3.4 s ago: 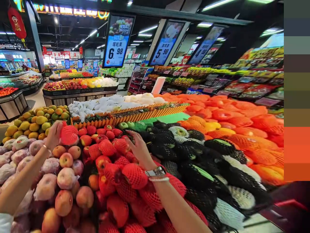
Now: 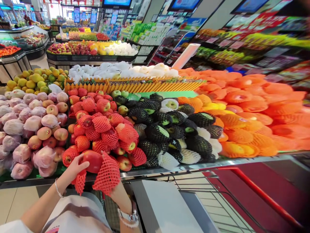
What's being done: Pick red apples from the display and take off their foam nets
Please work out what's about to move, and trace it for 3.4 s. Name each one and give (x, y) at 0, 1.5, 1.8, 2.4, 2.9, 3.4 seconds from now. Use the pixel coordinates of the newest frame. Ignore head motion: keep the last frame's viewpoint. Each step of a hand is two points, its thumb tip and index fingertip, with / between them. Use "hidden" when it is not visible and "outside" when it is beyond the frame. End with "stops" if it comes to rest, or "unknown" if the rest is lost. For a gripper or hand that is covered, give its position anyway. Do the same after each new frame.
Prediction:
red apple: (92, 161) (93, 161) (96, 135) (100, 105) stops
red foam net: hidden (90, 161) (94, 135) (100, 105) stops
red foam net: (80, 182) (79, 183) (83, 148) (86, 113) (83, 112) (104, 177)
left hand: (91, 162)/(90, 156) (82, 154)/(89, 157) unknown

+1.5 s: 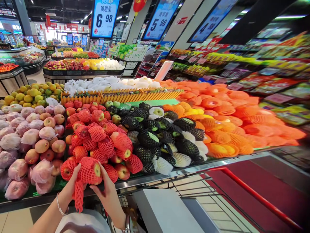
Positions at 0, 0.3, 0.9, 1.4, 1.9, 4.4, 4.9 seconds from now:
red apple: (91, 170) (92, 145) (94, 116) stops
red foam net: (88, 171) (91, 145) (94, 116) stops
red foam net: (79, 195) (81, 159) (82, 124) (80, 124) (103, 187) hidden (118, 192)
red-yellow apple: (80, 180) (80, 180) (80, 180) (80, 180) hidden (95, 179) (97, 170)
right hand: (92, 182)/(99, 164) (92, 184)/(89, 172) (104, 195)/(100, 186) (104, 195)/(100, 187) (105, 187)/(105, 178) unknown

